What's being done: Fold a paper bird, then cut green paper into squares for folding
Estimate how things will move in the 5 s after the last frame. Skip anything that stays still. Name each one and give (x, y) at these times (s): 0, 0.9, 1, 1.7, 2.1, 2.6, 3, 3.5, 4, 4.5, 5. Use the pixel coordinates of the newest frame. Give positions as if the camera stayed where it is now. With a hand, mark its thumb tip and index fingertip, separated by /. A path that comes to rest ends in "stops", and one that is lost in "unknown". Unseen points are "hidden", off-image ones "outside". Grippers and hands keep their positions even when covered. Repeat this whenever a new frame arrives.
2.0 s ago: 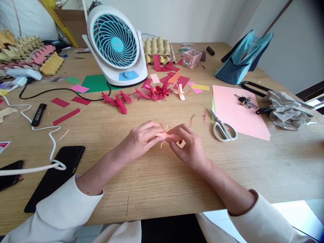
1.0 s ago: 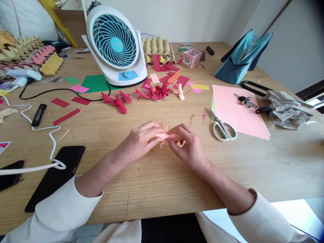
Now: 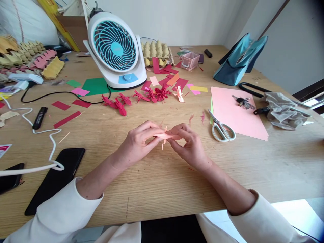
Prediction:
right hand: (170, 139)/(166, 134) (168, 138)/(168, 136) (168, 139)/(167, 135) (168, 139)/(167, 137) (169, 136)/(166, 133) (165, 141)/(166, 130) (171, 146)/(167, 132) (174, 136)/(172, 135) (173, 137)/(174, 141) (172, 138)/(172, 133) (177, 130)/(172, 127)

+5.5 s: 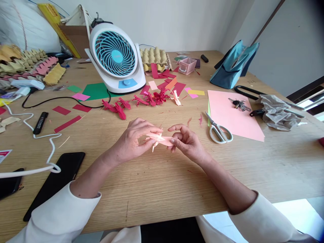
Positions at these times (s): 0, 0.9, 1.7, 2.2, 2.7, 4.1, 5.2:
left hand: (157, 138)/(163, 133) (162, 144)/(167, 140) (159, 139)/(165, 135) (160, 139)/(166, 136) (161, 139)/(165, 137) (163, 142)/(167, 140) (156, 136)/(164, 127)
right hand: (170, 138)/(170, 132) (169, 140)/(168, 134) (171, 137)/(174, 132) (168, 139)/(169, 137) (168, 140)/(167, 138) (165, 143)/(164, 139) (165, 140)/(167, 137)

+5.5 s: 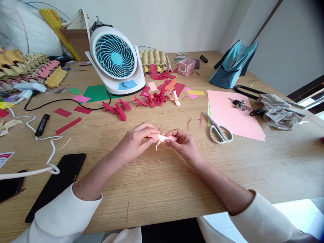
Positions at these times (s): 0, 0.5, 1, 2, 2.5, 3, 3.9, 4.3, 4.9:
left hand: (155, 139)/(161, 135) (159, 141)/(164, 141) (160, 142)/(160, 143) (159, 142)/(162, 143) (160, 143)/(163, 143) (160, 143)/(164, 142) stops
right hand: (166, 140)/(167, 138) (165, 143)/(164, 142) (166, 144)/(162, 143) (164, 143)/(165, 143) (164, 143)/(166, 142) (163, 143)/(166, 141) stops

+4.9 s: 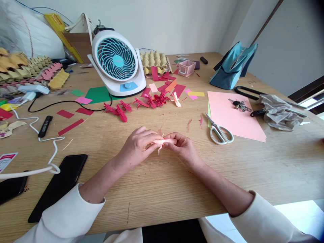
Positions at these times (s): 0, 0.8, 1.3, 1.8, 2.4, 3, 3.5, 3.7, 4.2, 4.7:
pale pink paper bird: (162, 142) (164, 144) (164, 144) (167, 125) (187, 96) stops
left hand: (161, 143)/(165, 141) (162, 148)/(167, 138) (151, 138)/(154, 133) (138, 141)/(140, 139) (142, 146)/(146, 145) stops
right hand: (164, 143)/(165, 141) (171, 148)/(168, 142) (166, 146)/(164, 144) (170, 128)/(171, 128) (186, 100)/(190, 100) (187, 105)/(189, 103) (192, 124)/(191, 123) (189, 124)/(188, 122) (185, 125)/(183, 124) (183, 100)/(188, 98)

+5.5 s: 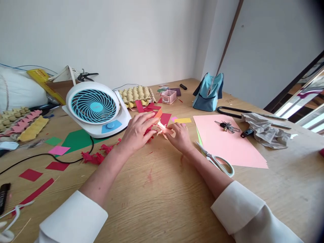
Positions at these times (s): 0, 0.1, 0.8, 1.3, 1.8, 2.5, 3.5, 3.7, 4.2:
pale pink paper bird: (165, 130) (158, 134) (137, 169) (138, 170) (137, 170) (137, 171) (137, 171) (136, 171) (137, 173)
left hand: (155, 129)/(159, 119) (149, 133)/(154, 124) (136, 170)/(137, 168) (136, 172)/(139, 169) (137, 172)/(139, 168) (138, 172)/(141, 169) (138, 171)/(141, 169) (138, 171)/(140, 169) (137, 174)/(140, 169)
right hand: (166, 133)/(168, 130) (160, 138)/(161, 135) (145, 169)/(145, 165) (146, 169)/(144, 167) (146, 169)/(141, 169) (145, 170)/(141, 169) (143, 170)/(143, 169) (142, 170)/(142, 169) (142, 175)/(141, 170)

